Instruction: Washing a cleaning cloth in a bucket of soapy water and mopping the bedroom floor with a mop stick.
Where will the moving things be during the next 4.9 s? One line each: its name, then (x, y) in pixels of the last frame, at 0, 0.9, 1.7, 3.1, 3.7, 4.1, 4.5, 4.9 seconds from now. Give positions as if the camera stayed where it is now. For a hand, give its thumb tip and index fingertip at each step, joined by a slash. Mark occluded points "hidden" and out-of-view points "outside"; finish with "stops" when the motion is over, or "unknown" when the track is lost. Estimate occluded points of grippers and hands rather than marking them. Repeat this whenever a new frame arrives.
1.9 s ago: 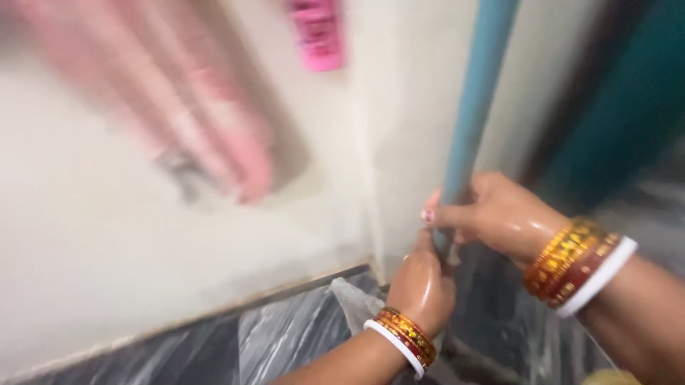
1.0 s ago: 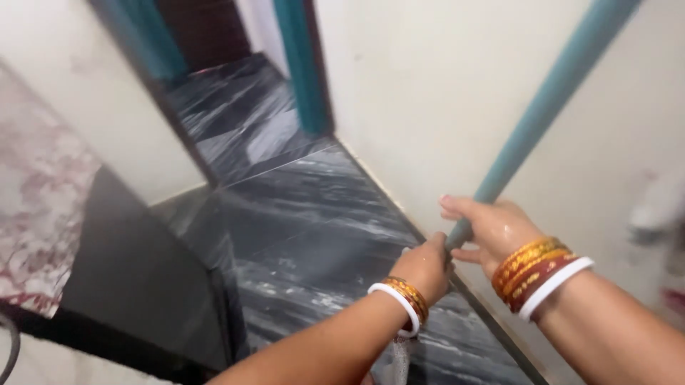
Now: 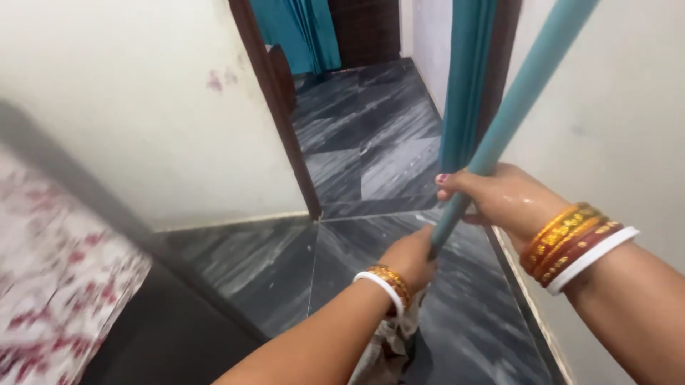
blue-handled cloth mop: (454, 212) (376, 72) (364, 27) outside outside outside outside outside
left hand: (438, 258)/(438, 235) (383, 99)/(379, 87) (367, 49)/(367, 40) (382, 6)/(383, 0) outside outside (358, 1)/outside (349, 3)/(348, 1)
right hand: (443, 174)/(445, 187) (364, 40)/(367, 47) outside outside outside outside outside outside

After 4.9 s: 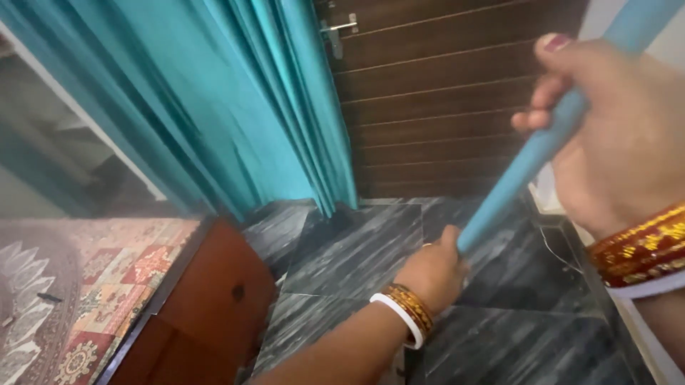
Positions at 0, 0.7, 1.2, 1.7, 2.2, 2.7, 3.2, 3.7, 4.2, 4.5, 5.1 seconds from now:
blue-handled cloth mop: (476, 227) (409, 164) (359, 171) (415, 135) (339, 171) (339, 162) (329, 169) (312, 183) (359, 201) (405, 199) (375, 156)
left hand: (462, 265)/(453, 238) (413, 200)/(415, 183) (361, 197)/(366, 185) (411, 150)/(412, 129) (347, 211)/(349, 195) (349, 194)/(342, 179) (336, 193)/(338, 180) (319, 214)/(321, 209) (362, 227)/(359, 226) (403, 223)/(402, 223) (378, 182)/(377, 179)
right hand: (562, 51)/(550, 68) (436, 59)/(436, 67) (387, 84)/(389, 100) (465, 57)/(457, 70) (340, 84)/(342, 88) (353, 87)/(357, 94) (361, 80)/(352, 98) (328, 92)/(326, 118) (410, 113)/(396, 138) (483, 108)/(468, 129) (423, 71)/(419, 88)

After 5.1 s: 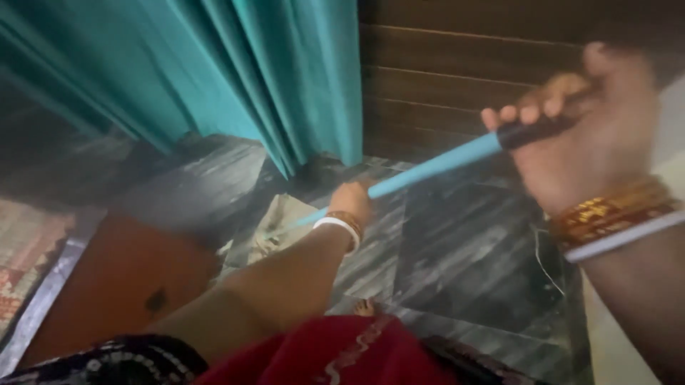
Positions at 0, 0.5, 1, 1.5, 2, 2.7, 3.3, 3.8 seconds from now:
blue-handled cloth mop: (385, 187) (347, 171) (496, 230) (475, 299) (299, 294) outside outside outside
left hand: (374, 200)/(373, 191) (342, 193)/(334, 189) (471, 238)/(457, 230) (430, 298)/(427, 283) (306, 296)/(298, 269) outside/(423, 364) outside (323, 375)/(307, 349)
right hand: (610, 48)/(574, 102) (487, 73)/(475, 98) outside outside (453, 258)/(453, 298) unknown

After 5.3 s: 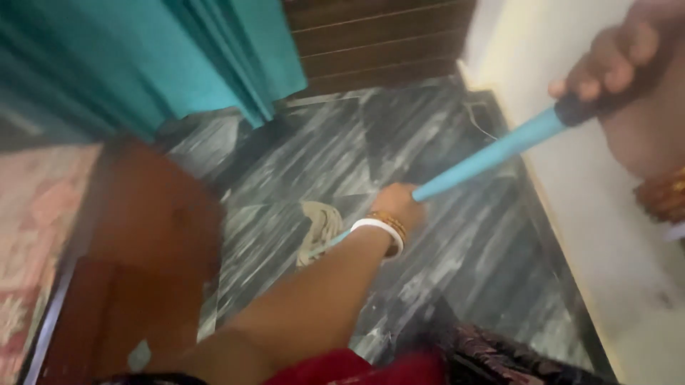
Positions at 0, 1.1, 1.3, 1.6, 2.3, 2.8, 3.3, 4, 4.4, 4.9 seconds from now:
blue-handled cloth mop: (426, 191) (445, 214) (567, 205) (597, 188) (371, 179) (502, 146) outside (575, 200) (572, 166) outside
left hand: (423, 205)/(423, 197) (425, 223)/(411, 221) (529, 213)/(516, 212) (570, 200)/(550, 194) (374, 197)/(356, 190) (502, 162)/(476, 162) outside (531, 200)/(524, 196) (539, 178)/(526, 174) outside
right hand: (638, 41)/(635, 75) (658, 105)/(660, 149) outside outside (427, 163)/(426, 170) (678, 43)/(676, 77) outside outside outside outside

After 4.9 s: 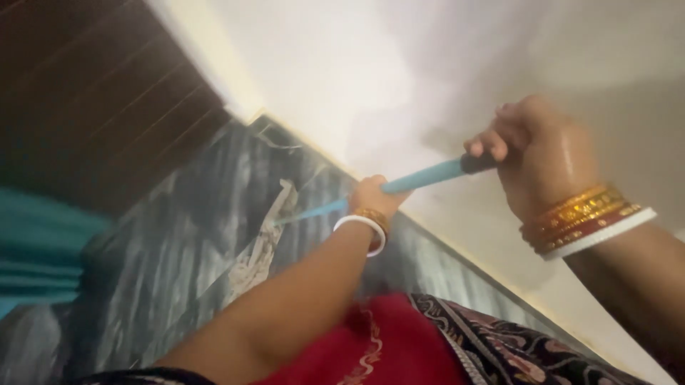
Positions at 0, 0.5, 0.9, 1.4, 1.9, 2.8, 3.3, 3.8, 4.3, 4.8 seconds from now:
blue-handled cloth mop: (394, 186) (462, 201) (369, 187) (356, 168) (544, 259) (415, 284) (381, 322) outside outside outside
left hand: (414, 188)/(391, 193) (452, 198)/(438, 203) (356, 192)/(354, 194) (360, 181)/(347, 178) (526, 257)/(504, 248) (414, 274)/(409, 267) (373, 304)/(368, 294) outside/(666, 376) outside outside
right hand: (510, 102)/(515, 124) (633, 154)/(644, 199) (433, 167)/(407, 191) (404, 142)/(395, 161) outside (614, 211)/(619, 253) (527, 283)/(539, 317) unknown

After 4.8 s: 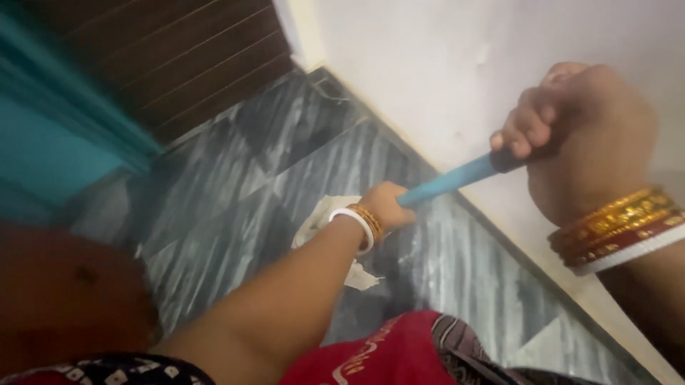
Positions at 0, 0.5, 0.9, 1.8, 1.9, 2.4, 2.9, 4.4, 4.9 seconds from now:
blue-handled cloth mop: (411, 198) (374, 229) (567, 310) (541, 350) (485, 342) (296, 329) outside outside outside
left hand: (412, 216)/(406, 210) (372, 238)/(370, 235) (527, 314)/(518, 299) (522, 339)/(507, 324) (474, 332)/(462, 320) (314, 317)/(309, 310) (362, 363)/(358, 349) outside outside
right hand: (564, 78)/(556, 94) (480, 168)/(476, 190) outside outside outside (344, 338)/(345, 352) outside outside outside

